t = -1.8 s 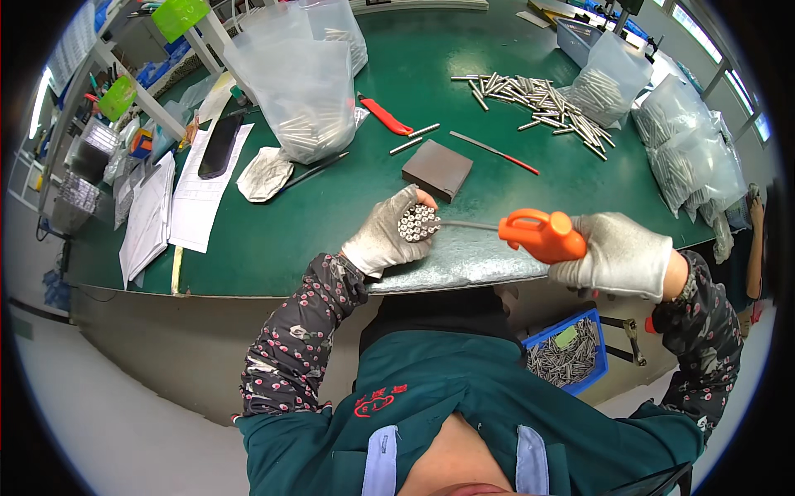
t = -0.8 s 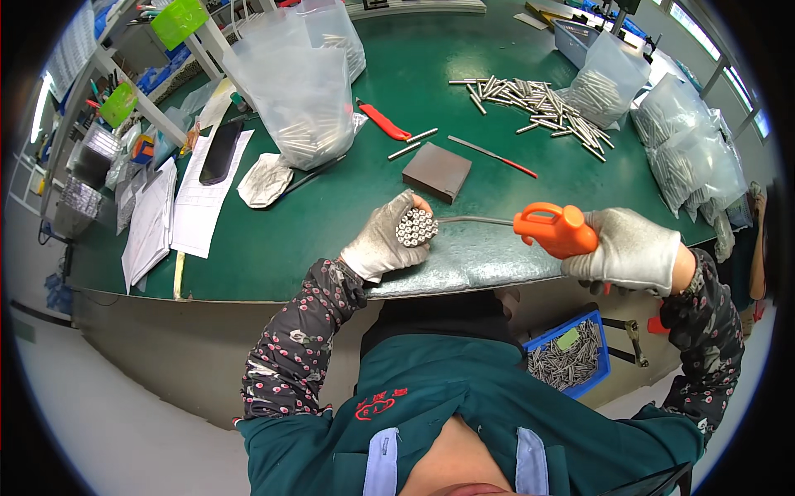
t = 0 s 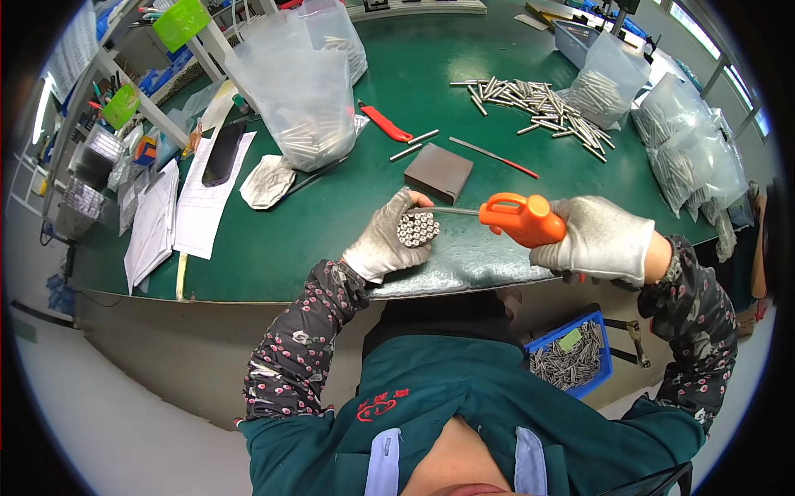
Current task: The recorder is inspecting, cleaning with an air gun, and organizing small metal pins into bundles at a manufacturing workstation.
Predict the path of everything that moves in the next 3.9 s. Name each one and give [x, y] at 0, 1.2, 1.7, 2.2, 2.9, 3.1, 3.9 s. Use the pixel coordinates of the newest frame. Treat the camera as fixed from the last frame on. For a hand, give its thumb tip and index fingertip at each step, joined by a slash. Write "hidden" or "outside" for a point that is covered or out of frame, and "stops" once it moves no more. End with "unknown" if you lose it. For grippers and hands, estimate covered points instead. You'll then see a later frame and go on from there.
bundle of metal pins: [417, 229] [419, 228] [398, 234] [399, 237] [401, 231] [412, 230] [384, 229]
orange air gun: [524, 219] [572, 208] [660, 181] [636, 191] stops
left hand: [430, 253]/[430, 208] [430, 250]/[427, 216] [413, 256]/[409, 223] [414, 258]/[408, 222] [419, 251]/[415, 213] [435, 263]/[423, 193] [404, 260]/[372, 175]
right hand: [536, 258]/[545, 247] [577, 247]/[578, 242] [651, 184]/[653, 198] [638, 198]/[647, 196] [604, 191]/[611, 173] [442, 254]/[452, 212] [357, 250]/[381, 195]

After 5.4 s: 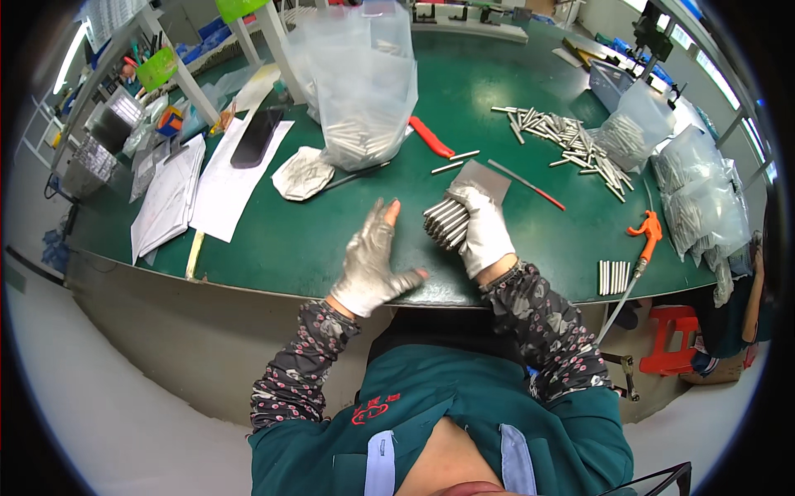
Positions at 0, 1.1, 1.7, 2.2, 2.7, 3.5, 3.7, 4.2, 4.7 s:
bundle of metal pins: [450, 221] [416, 222] [430, 250] [425, 241] [424, 236] [424, 237] [423, 237] [422, 238] [427, 245]
left hand: [424, 278]/[394, 202] [438, 230]/[418, 201] [445, 276]/[442, 236] [440, 267]/[438, 217] [444, 261]/[436, 213] [441, 261]/[434, 217] [441, 260]/[434, 217] [441, 261]/[435, 219] [445, 265]/[439, 230]
right hand: [454, 189]/[448, 192] [445, 234]/[442, 221] [450, 254]/[449, 237] [441, 248]/[441, 232] [445, 246]/[440, 233] [444, 245]/[439, 235] [443, 243]/[440, 234] [443, 241]/[444, 234] [458, 228]/[455, 220]

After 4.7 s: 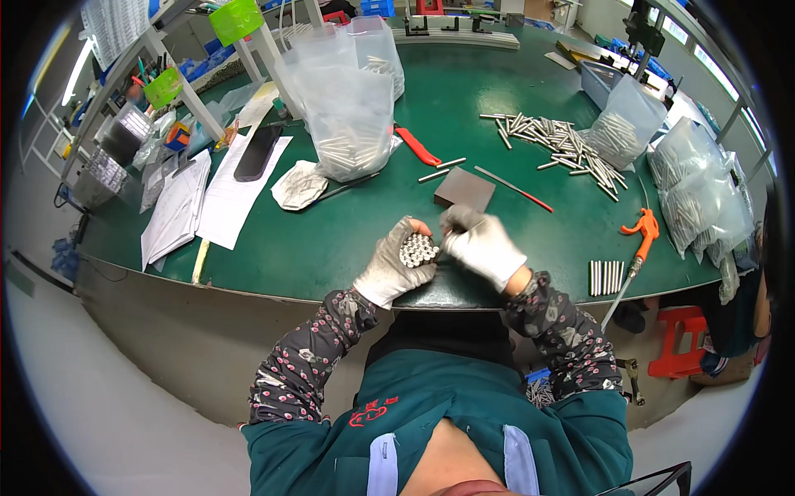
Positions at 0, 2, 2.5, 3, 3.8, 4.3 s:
single metal pin: [443, 243] [437, 176] stops

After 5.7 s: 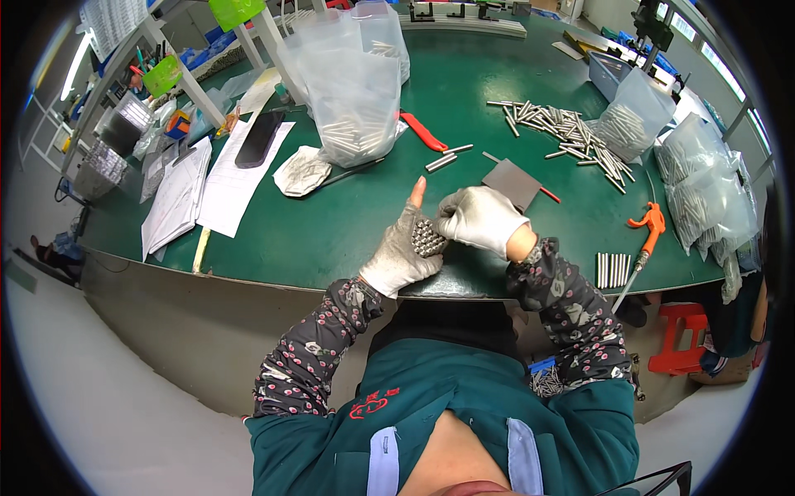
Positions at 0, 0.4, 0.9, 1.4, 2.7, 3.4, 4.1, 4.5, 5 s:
left hand: [439, 259]/[415, 179] [437, 261]/[416, 180] [437, 262]/[416, 181] [438, 268]/[408, 176] [434, 273]/[395, 175] [434, 268]/[398, 177] [431, 266]/[401, 177] [430, 262]/[406, 177] [431, 260]/[409, 178]
right hand: [441, 222]/[446, 221] [464, 167]/[463, 177] [451, 230]/[447, 209] [431, 244]/[431, 221] [425, 252]/[427, 221] [424, 251]/[427, 218] [422, 250]/[426, 220] [434, 247]/[429, 219] [435, 247]/[433, 220]

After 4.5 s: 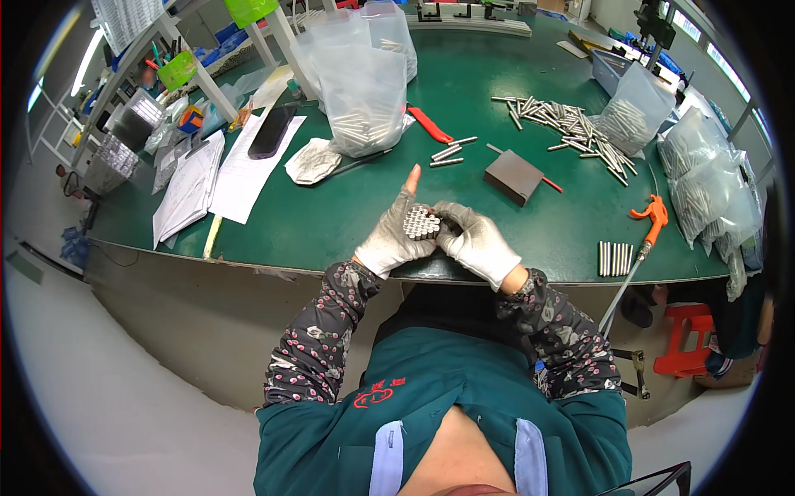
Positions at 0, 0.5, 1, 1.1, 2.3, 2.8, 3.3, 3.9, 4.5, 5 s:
left hand: [435, 249]/[412, 168] [435, 248]/[414, 168] [434, 247]/[413, 167] [434, 247]/[413, 167] [439, 250]/[420, 173] [435, 249]/[423, 176] [436, 247]/[433, 181] [438, 246]/[429, 175] [442, 249]/[424, 172] [439, 244]/[422, 176]
right hand: [438, 234]/[433, 207] [439, 234]/[437, 208] [437, 231]/[436, 207] [437, 231]/[436, 206] [441, 229]/[441, 217] [436, 233]/[442, 219] [435, 232]/[442, 218] [439, 231]/[442, 217] [425, 241]/[416, 226] [426, 234]/[418, 223]

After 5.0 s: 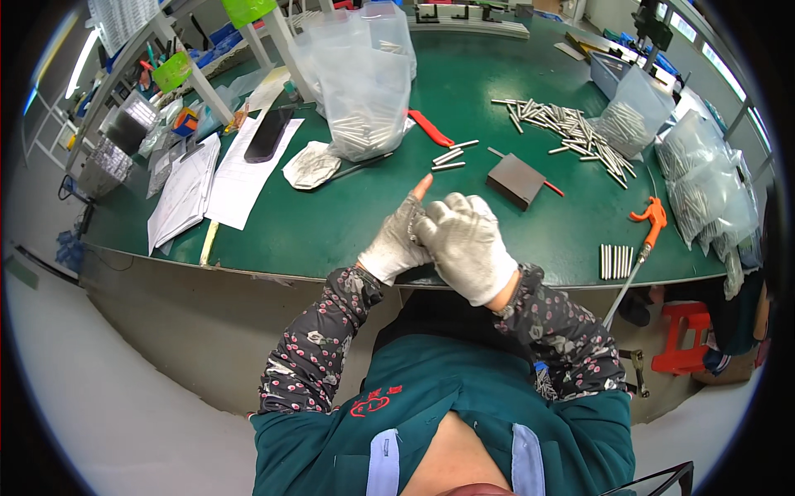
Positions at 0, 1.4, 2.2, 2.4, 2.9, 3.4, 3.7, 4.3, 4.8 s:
left hand: [446, 249]/[429, 181] [443, 261]/[407, 172] [439, 262]/[420, 187] [438, 261]/[427, 202] [439, 258]/[432, 208] [437, 256]/[433, 210] [439, 257]/[433, 212] [449, 254]/[438, 206] [442, 251]/[438, 207]
right hand: [435, 240]/[426, 229] [431, 245]/[429, 212] [432, 240]/[428, 210] [432, 243]/[430, 209] [431, 248]/[432, 210] [432, 245]/[434, 210] [433, 243]/[435, 208] [431, 240]/[433, 206] [445, 239]/[440, 206]

